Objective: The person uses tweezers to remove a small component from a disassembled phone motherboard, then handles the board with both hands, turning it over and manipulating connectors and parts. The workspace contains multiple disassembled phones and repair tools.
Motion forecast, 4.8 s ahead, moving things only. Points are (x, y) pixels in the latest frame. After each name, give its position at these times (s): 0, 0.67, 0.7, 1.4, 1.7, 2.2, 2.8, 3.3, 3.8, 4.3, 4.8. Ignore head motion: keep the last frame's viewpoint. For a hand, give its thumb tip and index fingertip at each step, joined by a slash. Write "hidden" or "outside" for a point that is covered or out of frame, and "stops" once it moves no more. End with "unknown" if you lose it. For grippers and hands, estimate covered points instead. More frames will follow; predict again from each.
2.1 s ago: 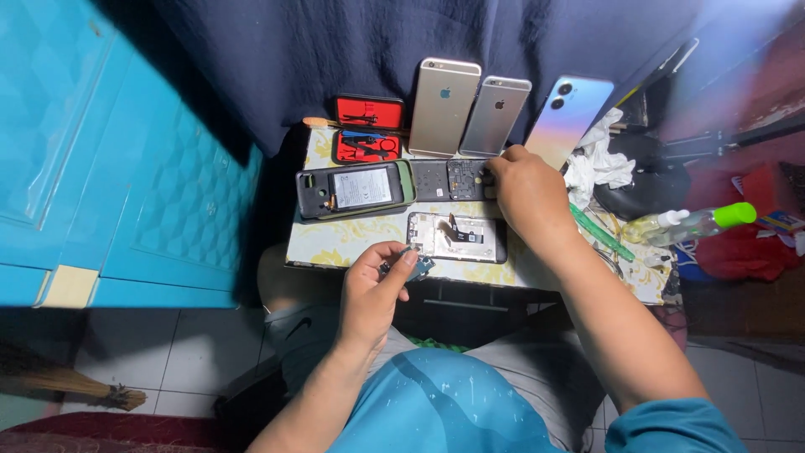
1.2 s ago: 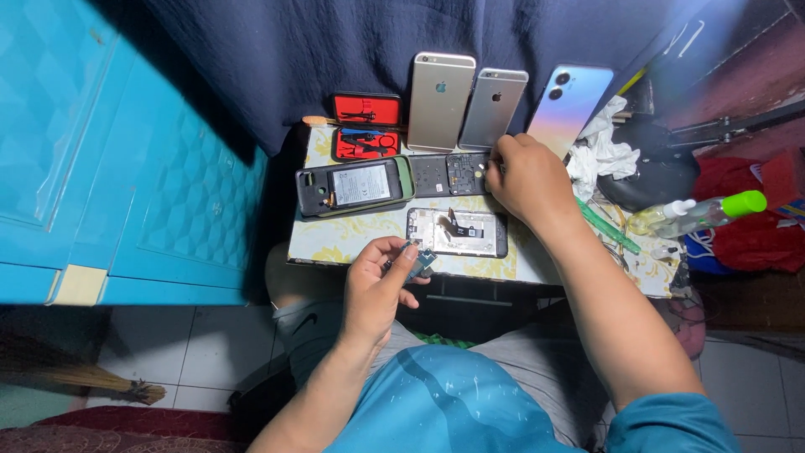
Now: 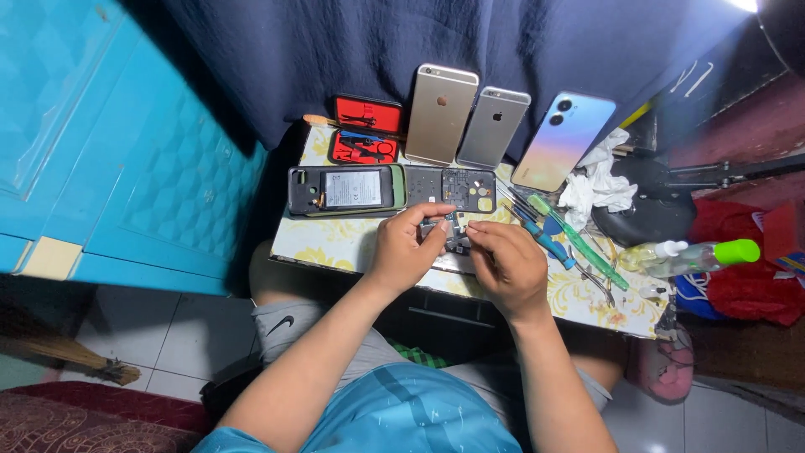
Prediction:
left hand: (441, 226)/(450, 209) (452, 230)/(456, 213) (452, 230)/(456, 213) (452, 230)/(456, 214) (449, 229)/(453, 211) (457, 233)/(458, 215) (454, 235)/(455, 214) (458, 235)/(450, 194) (448, 240)/(449, 194) (455, 227)/(447, 210) (455, 232)/(452, 220)
right hand: (470, 237)/(465, 234) (470, 234)/(463, 233) (470, 234)/(463, 233) (469, 236)/(462, 238) (474, 227)/(472, 219) (465, 237)/(466, 229) (461, 242)/(467, 230) (475, 234)/(483, 228) (461, 248)/(478, 236) (471, 242)/(483, 211) (468, 242)/(476, 211)

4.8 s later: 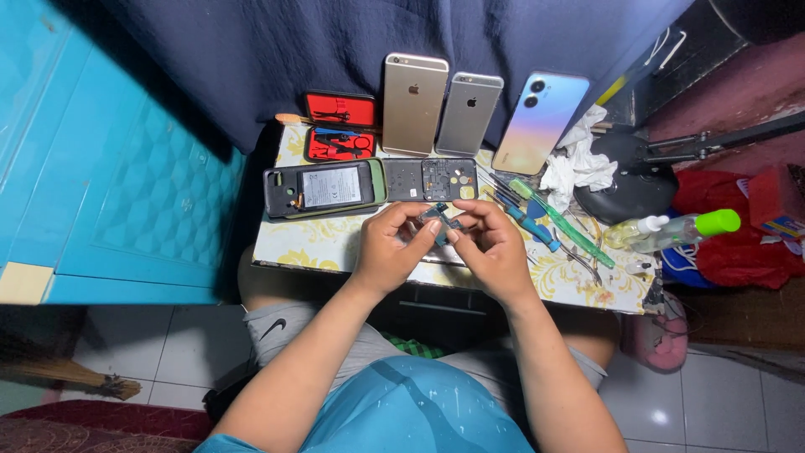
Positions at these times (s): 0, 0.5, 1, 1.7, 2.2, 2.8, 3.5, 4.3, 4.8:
small blue-green phone motherboard: (439, 225) (414, 224) (414, 224) (410, 217) (423, 215) stops
left hand: (438, 223)/(434, 212) (411, 216)/(417, 211) (409, 213)/(415, 210) (405, 203)/(412, 204) (414, 210)/(413, 186) (414, 210)/(414, 181) (421, 214)/(416, 175) (423, 218)/(411, 176) (426, 220)/(417, 180)
right hand: (452, 232)/(458, 201) (471, 173)/(465, 166) (465, 177)/(467, 170) (448, 208)/(449, 198) (444, 215)/(448, 199) (439, 216)/(438, 207) stops

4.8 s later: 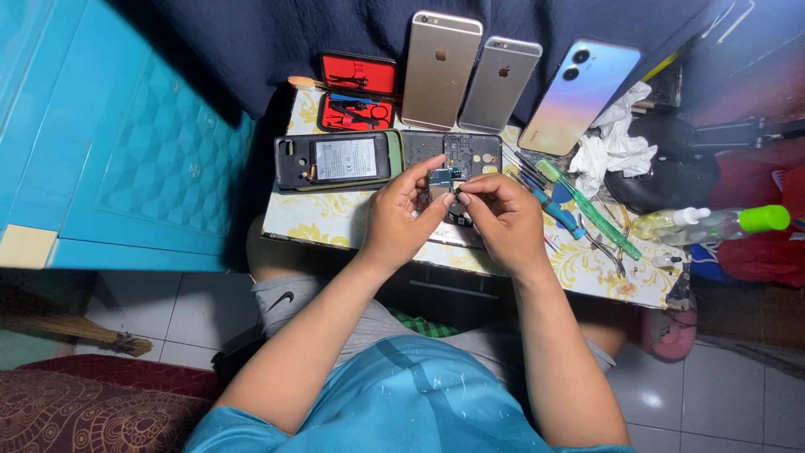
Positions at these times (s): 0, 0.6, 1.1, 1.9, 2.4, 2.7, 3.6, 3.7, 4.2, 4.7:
small blue-green phone motherboard: (445, 190) (445, 191) (443, 195) (450, 187) (459, 192) (464, 199) (451, 202) (449, 200) (451, 202) (456, 197)
left hand: (447, 199)/(440, 155) (449, 195)/(446, 161) (444, 197)/(445, 175) (440, 189)/(439, 172) (456, 201)/(449, 184) (460, 207)/(456, 191) (456, 199)/(450, 192) (453, 197)/(447, 190) (452, 198)/(445, 197) (454, 202)/(450, 202)
right hand: (463, 195)/(464, 188) (461, 197)/(462, 191) (458, 200)/(461, 191) (461, 203)/(475, 178) (471, 199)/(492, 171) (472, 205)/(492, 176) (467, 199)/(470, 196) (464, 200)/(466, 187) (456, 214)/(464, 209) (463, 208)/(475, 180)

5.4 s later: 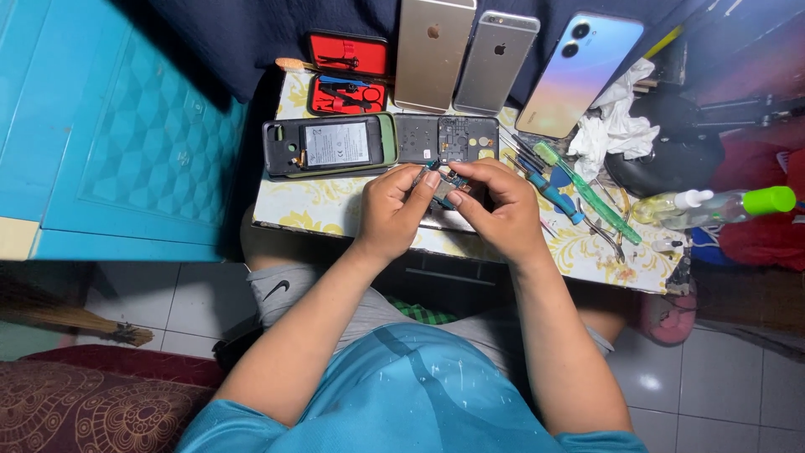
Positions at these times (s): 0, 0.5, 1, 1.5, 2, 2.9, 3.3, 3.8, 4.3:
small blue-green phone motherboard: (445, 184) (447, 184) (450, 186) (445, 180) (441, 177) (439, 179) (429, 188) (439, 179) (455, 204)
left hand: (434, 169)/(443, 186) (431, 172)/(440, 186) (449, 185)/(449, 175) (441, 175)/(443, 175) (433, 171)/(439, 166) (443, 182)/(441, 153) (441, 190)/(440, 172) (449, 183)/(434, 173) (446, 210)/(426, 209)
right hand: (447, 197)/(453, 168) (449, 198)/(457, 160) (456, 191)/(466, 182) (455, 194)/(464, 174) (465, 179)/(462, 164) (465, 178)/(461, 170) (508, 271)/(509, 258) (593, 436)/(608, 414) (511, 251)/(513, 210)

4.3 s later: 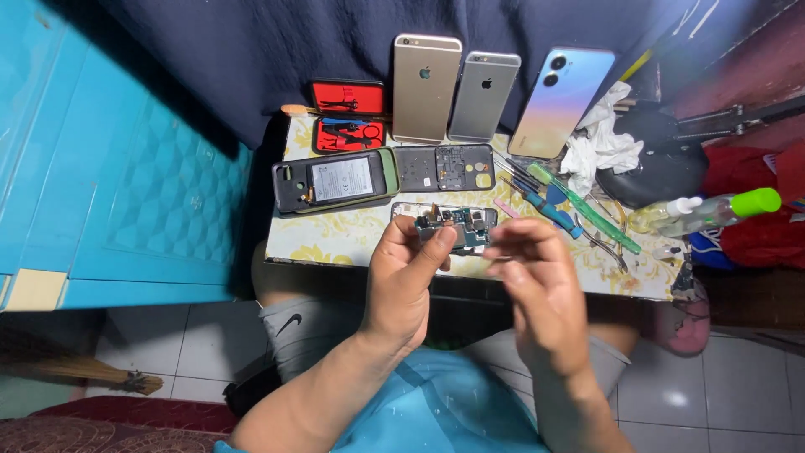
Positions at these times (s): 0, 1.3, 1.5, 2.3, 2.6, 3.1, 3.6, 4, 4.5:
small blue-green phone motherboard: (455, 228) (480, 245) (478, 249) (476, 260) (478, 250) (475, 240) (478, 244) (475, 248) (488, 251)
left hand: (447, 235)/(428, 235) (469, 227)/(475, 232) (463, 225)/(465, 240) (453, 244)/(469, 233) (462, 258)/(467, 221) (478, 246)/(480, 215) (474, 248)/(477, 230) (474, 244)/(476, 243) (483, 255)/(482, 232)
right hand: (511, 269)/(510, 230) (489, 258)/(491, 258) (487, 261)/(490, 264) (487, 271)/(493, 271) (493, 261)/(489, 260) (489, 254)/(491, 254) (491, 256)/(494, 257) (487, 262)/(493, 263) (496, 266)/(512, 267)

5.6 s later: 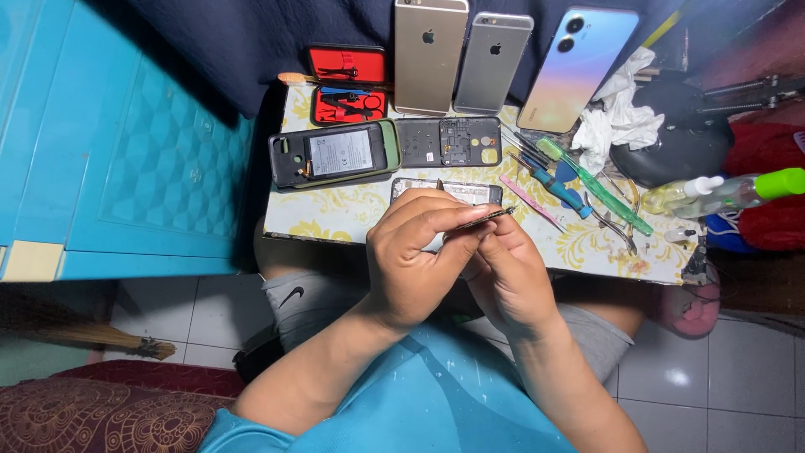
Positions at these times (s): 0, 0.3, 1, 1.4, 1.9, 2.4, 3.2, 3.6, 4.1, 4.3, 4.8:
small blue-green phone motherboard: (482, 220) (471, 215) (437, 197) (439, 217) (442, 215) (448, 219) (465, 220) (458, 207) (444, 191) (431, 191) (423, 195)
left hand: (491, 223)/(486, 207) (480, 213)/(475, 197) (441, 210)/(440, 208) (452, 218)/(443, 209) (445, 218)/(441, 223) (459, 224)/(450, 228) (475, 237)/(470, 200) (457, 225)/(449, 171) (439, 206)/(435, 191) (427, 198)/(423, 190) (419, 200)/(414, 184)
right hand: (485, 226)/(469, 215) (475, 223)/(454, 215) (435, 216)/(415, 206) (449, 223)/(426, 215) (446, 238)/(426, 228) (489, 232)/(479, 224) (487, 228)/(487, 233) (478, 219)/(479, 225) (456, 209)/(459, 208) (450, 202)/(446, 205) (442, 206)/(439, 188)

